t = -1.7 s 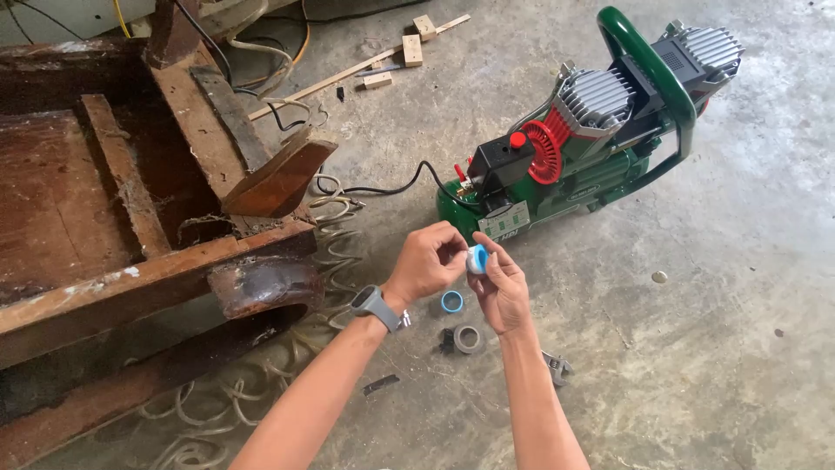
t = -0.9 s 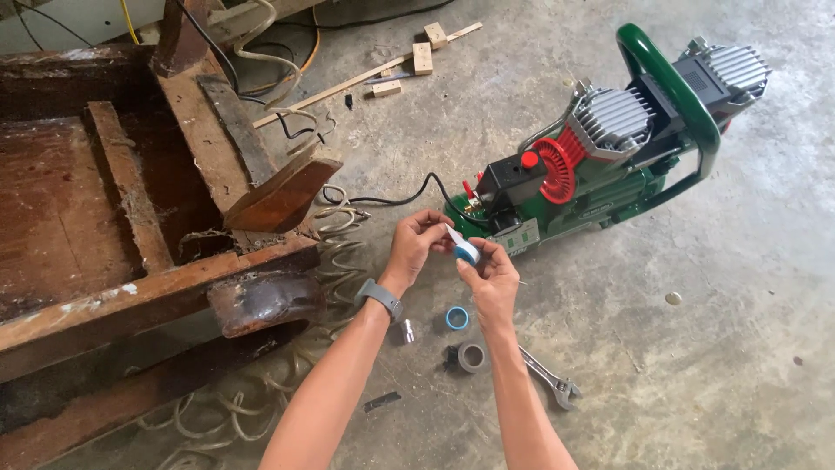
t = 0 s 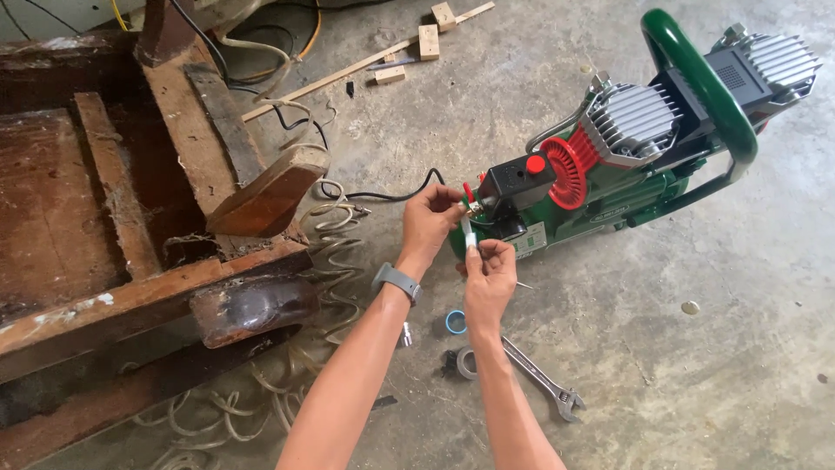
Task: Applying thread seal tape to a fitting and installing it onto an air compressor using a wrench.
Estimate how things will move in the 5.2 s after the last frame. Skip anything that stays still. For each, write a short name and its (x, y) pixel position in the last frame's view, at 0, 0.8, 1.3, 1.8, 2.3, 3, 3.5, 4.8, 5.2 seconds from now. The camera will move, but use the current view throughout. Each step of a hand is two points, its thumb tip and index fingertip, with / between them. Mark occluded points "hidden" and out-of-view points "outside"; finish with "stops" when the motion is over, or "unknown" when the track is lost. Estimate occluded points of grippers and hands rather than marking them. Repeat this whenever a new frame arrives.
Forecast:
left hand: (465, 207)/(462, 196) (458, 229)/(456, 230) (457, 214)/(453, 217) (452, 204)/(449, 209) (457, 202)/(454, 203) (464, 203)/(460, 205) (465, 204)/(462, 206) (475, 211)/(469, 225) (468, 218)/(460, 220)
right hand: (475, 249)/(481, 244) (471, 253)/(482, 258) (468, 251)/(478, 255) (464, 250)/(473, 245) (473, 241)/(485, 250) (473, 238)/(493, 248) (478, 235)/(500, 242) (472, 244)/(487, 247) (468, 248)/(476, 239)

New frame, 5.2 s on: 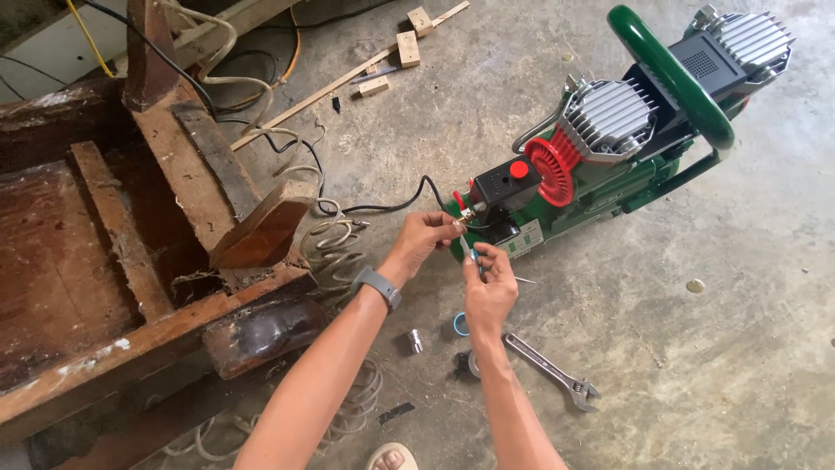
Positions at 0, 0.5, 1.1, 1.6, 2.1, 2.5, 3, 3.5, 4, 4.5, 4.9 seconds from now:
blue spool of white thread seal tape: (476, 260) (454, 270) (463, 262) (458, 263) (462, 259) (462, 259) (452, 245) (440, 229) (444, 225) (450, 222) (452, 216)
left hand: (466, 228)/(459, 231) (456, 227)/(462, 221) (457, 221)/(456, 211) (456, 221)/(454, 207) (459, 211)/(451, 189) (461, 211)/(453, 195) (463, 214)/(458, 221) (449, 240)/(458, 220) (451, 232)/(457, 218) (451, 223)/(459, 191) (452, 219)/(457, 187)
right hand: (469, 258)/(476, 248) (460, 250)/(455, 251) (466, 254)/(463, 253) (460, 245)/(459, 250) (466, 243)/(463, 243) (469, 241)/(465, 244) (463, 233)/(460, 233) (452, 228)/(454, 230) (458, 225)/(462, 229) (455, 239)/(468, 235) (463, 266)/(469, 249)

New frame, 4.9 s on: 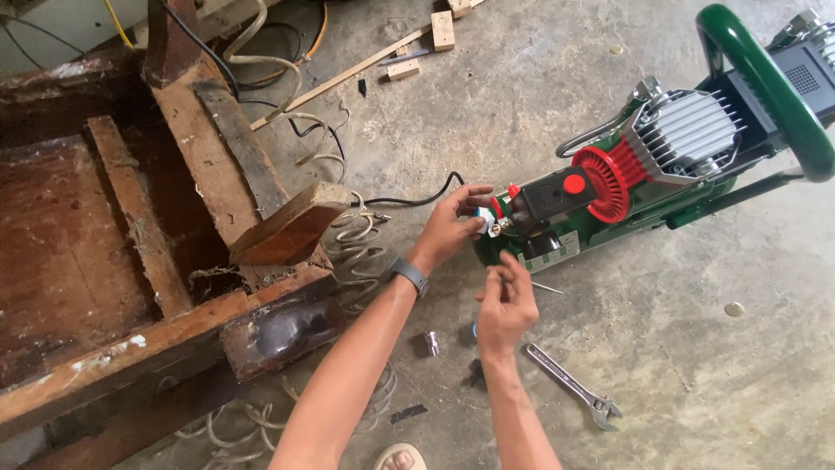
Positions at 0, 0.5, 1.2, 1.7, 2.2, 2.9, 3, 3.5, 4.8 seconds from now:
blue spool of white thread seal tape: (484, 219) (484, 213) (482, 199) (467, 193) (468, 175) (472, 152) (480, 150) (493, 170) (507, 243)
left hand: (484, 222)/(492, 189) (485, 217)/(493, 184) (488, 204)/(496, 174) (471, 210)/(484, 182) (458, 192)/(481, 167) (463, 152)/(497, 134) (473, 149)/(509, 131) (491, 167)/(510, 138) (497, 243)/(508, 227)
right hand: (494, 274)/(501, 257) (501, 259)/(496, 233) (510, 260)/(499, 232) (508, 262)/(496, 231) (510, 264)/(496, 230) (509, 267)/(494, 231) (508, 266)/(493, 232) (508, 268)/(494, 237) (522, 261)/(479, 269)

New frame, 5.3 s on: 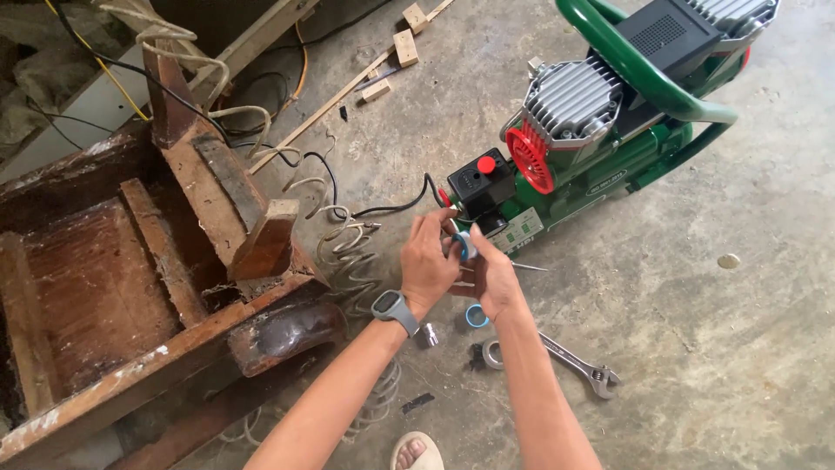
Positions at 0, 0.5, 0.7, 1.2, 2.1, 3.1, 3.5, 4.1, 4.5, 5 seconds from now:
blue spool of white thread seal tape: (465, 247) (461, 245) (460, 244) (456, 243) (459, 242) (451, 228) (446, 205) (444, 201) (434, 192) (423, 200)
left hand: (456, 243)/(455, 215) (435, 232)/(435, 210) (444, 224)/(441, 213) (443, 219)/(443, 216) (441, 216)/(447, 211) (456, 215)/(453, 212) (454, 215)/(448, 200) (448, 202)/(454, 189) (442, 197)/(439, 177) (432, 205)/(424, 193)
right hand: (475, 225)/(452, 249) (466, 231)/(448, 239) (467, 229)/(449, 238) (465, 227)/(447, 237) (457, 237)/(452, 237) (454, 225)/(455, 222) (460, 219)/(451, 218) (452, 219)/(447, 221) (454, 226)/(450, 217) (448, 225)/(447, 226)

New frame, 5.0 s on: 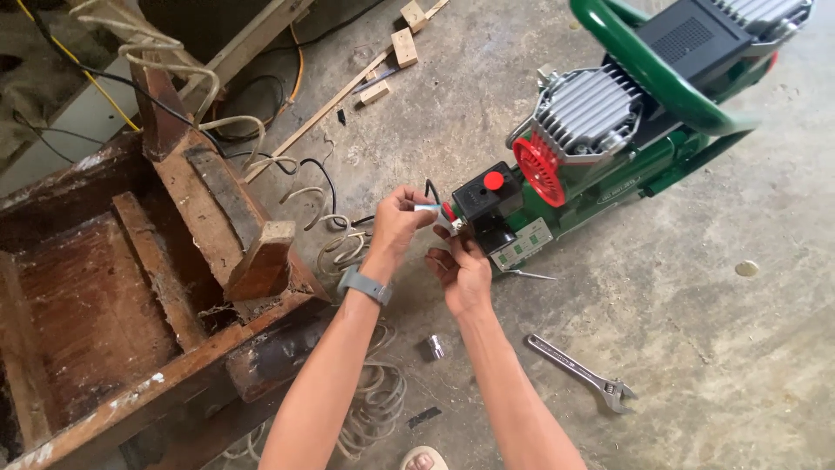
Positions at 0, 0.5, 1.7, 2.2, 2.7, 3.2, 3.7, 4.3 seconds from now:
blue spool of white thread seal tape: (427, 209) (450, 225) (467, 247) (465, 242) (450, 221) (448, 206) (427, 193) (450, 239)
left hand: (436, 214)/(428, 201) (467, 240)/(450, 221) (442, 252)/(438, 217) (447, 235)/(463, 218) (435, 223)/(453, 201) (450, 209)/(461, 193) (429, 196)/(437, 192) (448, 232)/(462, 218)
right hand: (453, 235)/(452, 236) (449, 240)/(449, 240) (470, 250)/(456, 243) (470, 238)/(456, 235) (451, 224)/(444, 225) (464, 213)/(443, 219) (461, 240)/(444, 238) (458, 254)/(451, 248)

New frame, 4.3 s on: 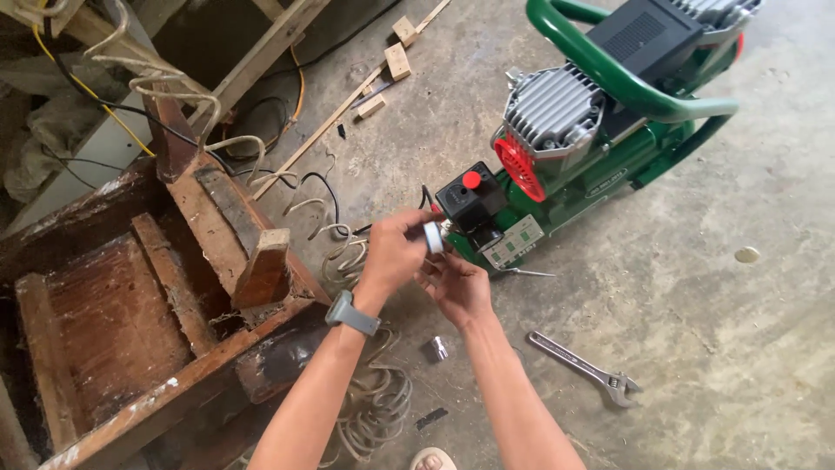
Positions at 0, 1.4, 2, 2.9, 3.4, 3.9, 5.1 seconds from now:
blue spool of white thread seal tape: (433, 238) (435, 245) (412, 221) (459, 284) (433, 248) (414, 227) (498, 315)
left hand: (431, 231)/(444, 217) (408, 233)/(421, 218) (370, 203)/(380, 189) (443, 225)/(450, 228) (420, 222)/(428, 213) (384, 211)/(398, 207) (453, 236)/(441, 237)
right hand: (447, 253)/(440, 248) (445, 229)/(442, 226) (427, 215)/(421, 202) (466, 265)/(453, 267) (440, 228)/(431, 224) (429, 208)/(411, 204) (492, 309)/(485, 317)

